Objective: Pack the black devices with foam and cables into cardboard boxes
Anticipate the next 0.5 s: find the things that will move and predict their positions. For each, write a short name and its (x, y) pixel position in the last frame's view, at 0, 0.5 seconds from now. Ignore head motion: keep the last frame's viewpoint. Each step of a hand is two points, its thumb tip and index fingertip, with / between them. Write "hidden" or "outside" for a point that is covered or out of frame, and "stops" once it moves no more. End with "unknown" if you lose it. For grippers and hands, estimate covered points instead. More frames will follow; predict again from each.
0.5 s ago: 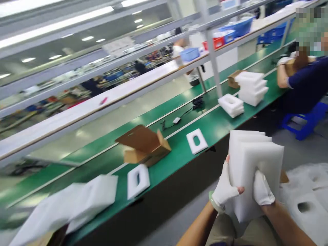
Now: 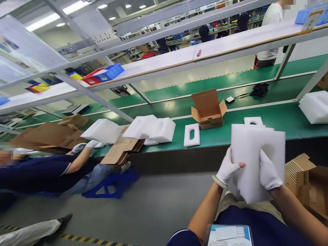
stack of white foam frames: (257, 161) (263, 133)
left hand: (246, 164)/(237, 143) (255, 130)/(246, 123)
right hand: (255, 150)/(246, 149) (258, 135)/(262, 129)

